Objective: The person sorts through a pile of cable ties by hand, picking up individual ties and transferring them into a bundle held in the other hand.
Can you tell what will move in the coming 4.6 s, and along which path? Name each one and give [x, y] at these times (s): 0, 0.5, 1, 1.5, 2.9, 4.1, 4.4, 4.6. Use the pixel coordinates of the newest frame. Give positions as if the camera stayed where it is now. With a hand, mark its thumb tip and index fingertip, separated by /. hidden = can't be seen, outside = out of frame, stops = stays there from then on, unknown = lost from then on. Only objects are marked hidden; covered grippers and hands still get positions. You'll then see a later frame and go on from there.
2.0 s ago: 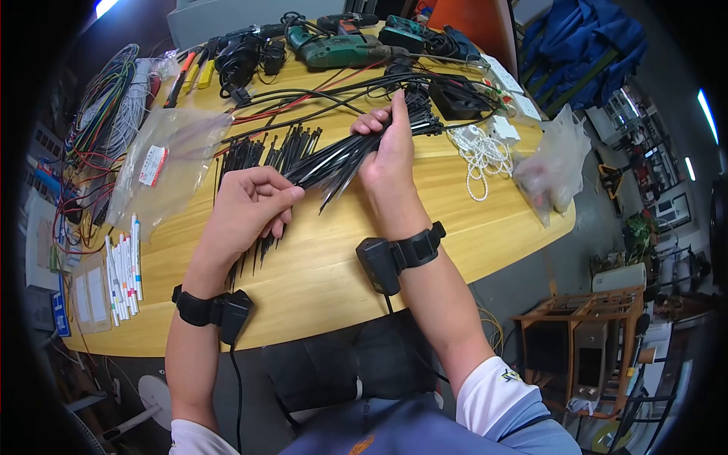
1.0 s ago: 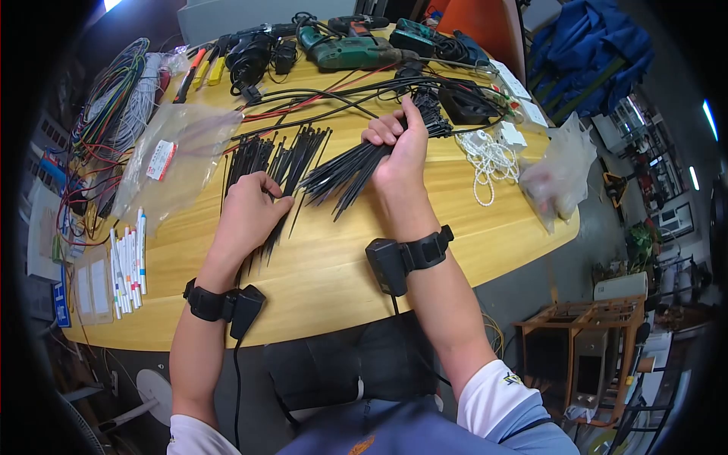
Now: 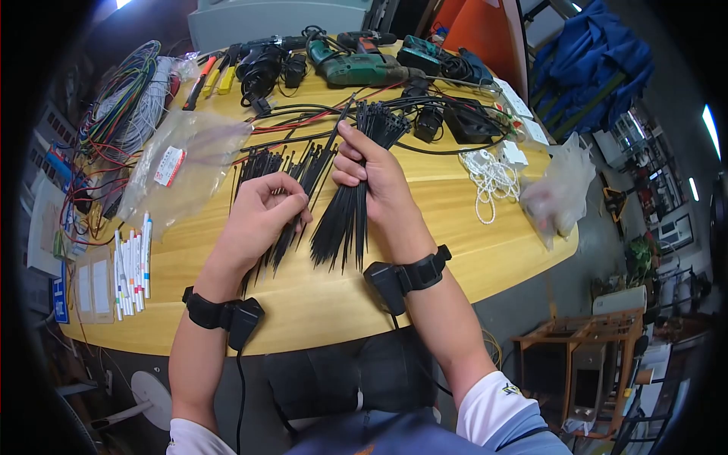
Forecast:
large bundle of black cable ties: [357, 180] [334, 187] [344, 182] [344, 180] [360, 170] [358, 177] stops
small bunch of black cable ties: [320, 173] [295, 174] [300, 178] [302, 177] [313, 174] hidden hidden hidden
left hand: [306, 196]/[303, 201] [298, 177]/[306, 185] [298, 178]/[309, 179] [294, 176]/[308, 183] [300, 182]/[310, 184] [299, 207]/[284, 198] [298, 213]/[287, 217] [292, 206]/[284, 212]
right hand: [345, 126]/[352, 139] [303, 156]/[308, 166] [316, 142]/[321, 149] [315, 142]/[324, 150] [343, 124]/[360, 142] [376, 108]/[364, 142] [367, 114]/[366, 147] [365, 116]/[364, 146]

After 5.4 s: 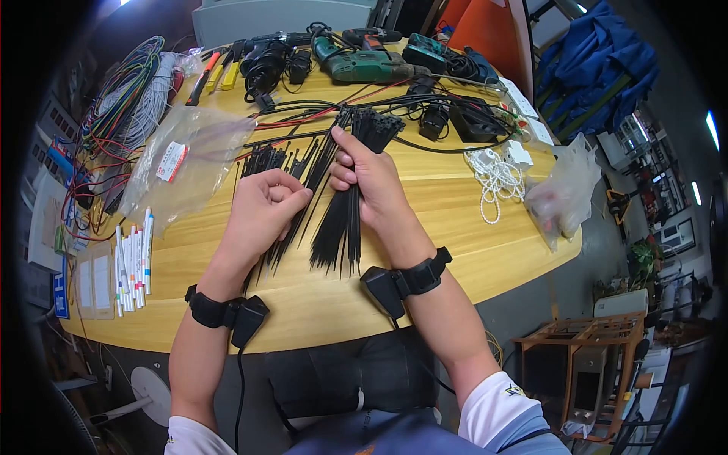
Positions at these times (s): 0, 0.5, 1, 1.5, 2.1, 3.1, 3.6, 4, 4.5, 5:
large bundle of black cable ties: [351, 184] [341, 194] [337, 194] [338, 194] [345, 189] [344, 185] [347, 183] stops
small bunch of black cable ties: [315, 182] [314, 198] [309, 197] [307, 193] [302, 176] stops
left hand: [309, 192]/[302, 198] [320, 196]/[313, 207] [312, 193]/[312, 200] [312, 190]/[311, 198] [302, 176]/[311, 187] [303, 177]/[315, 185] [300, 172]/[312, 184] stops
right hand: [339, 129]/[346, 148] [325, 141]/[333, 159] [316, 146]/[328, 167] [316, 145]/[328, 168] [322, 140]/[327, 155] [320, 137]/[322, 147] [326, 134]/[328, 142] [328, 131]/[337, 145] stops

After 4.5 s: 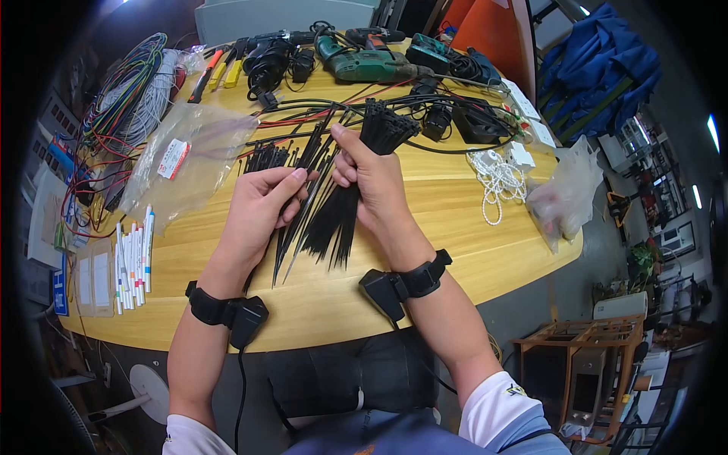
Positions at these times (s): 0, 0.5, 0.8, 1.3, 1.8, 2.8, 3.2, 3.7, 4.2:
small bunch of black cable ties: [309, 171] [309, 171] [311, 171] [308, 183] [305, 184] [320, 191] hidden hidden hidden
small bunch of black cable ties: hidden hidden hidden hidden hidden hidden hidden [298, 194] [308, 161]
left hand: [302, 172]/[315, 178] [302, 170]/[315, 178] [305, 171]/[318, 180] [302, 172]/[317, 180] [304, 171]/[314, 186] [321, 185]/[330, 202] [296, 172]/[291, 178] [295, 201]/[285, 202] [299, 180]/[298, 184]
right hand: [337, 128]/[343, 140] [337, 131]/[344, 141] [337, 128]/[347, 143] [343, 125]/[352, 143] [322, 139]/[334, 153] [329, 133]/[335, 158] [398, 109]/[373, 138] [384, 111]/[374, 142] [361, 116]/[359, 136]

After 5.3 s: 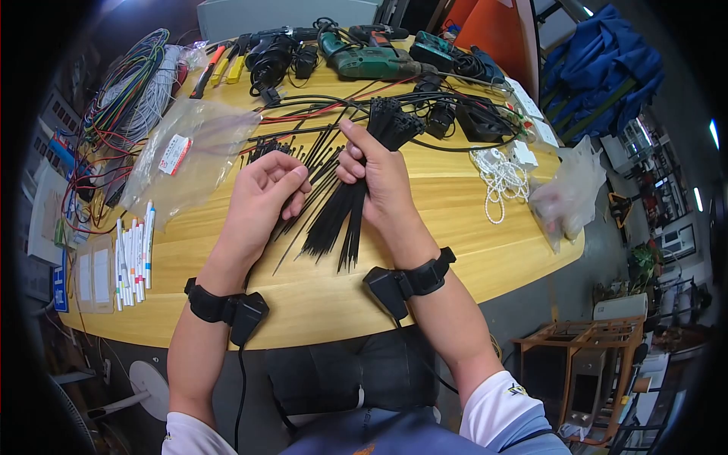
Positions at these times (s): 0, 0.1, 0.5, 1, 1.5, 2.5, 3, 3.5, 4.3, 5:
large bundle of black cable ties: [362, 176] [362, 176] [364, 172] [365, 169] [353, 178] [355, 181] [366, 170] [394, 161] [391, 162] [358, 182]
small bunch of black cable ties: [314, 163] [315, 163] [314, 166] [313, 172] [302, 183] [317, 191] hidden hidden hidden hidden
left hand: [304, 168]/[305, 173] [305, 170]/[305, 174] [304, 170]/[305, 175] [307, 175]/[307, 179] [300, 166]/[304, 172] [320, 182]/[327, 183] [296, 164]/[297, 173] [317, 207]/[306, 180] [286, 186]/[275, 189] [300, 172]/[304, 179]
right hand: [347, 124]/[348, 131] [347, 125]/[350, 133] [359, 116]/[351, 129] [357, 116]/[349, 123] [333, 128]/[331, 140] [340, 121]/[348, 151] [394, 109]/[372, 123] [421, 112]/[411, 131] [410, 110]/[406, 128] [341, 127]/[329, 133]

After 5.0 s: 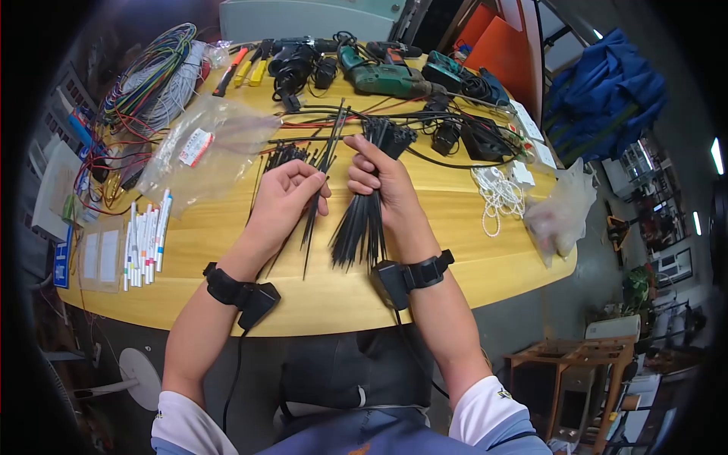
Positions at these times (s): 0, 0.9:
right hand: [360, 139]/[348, 143] [345, 146]/[351, 159]

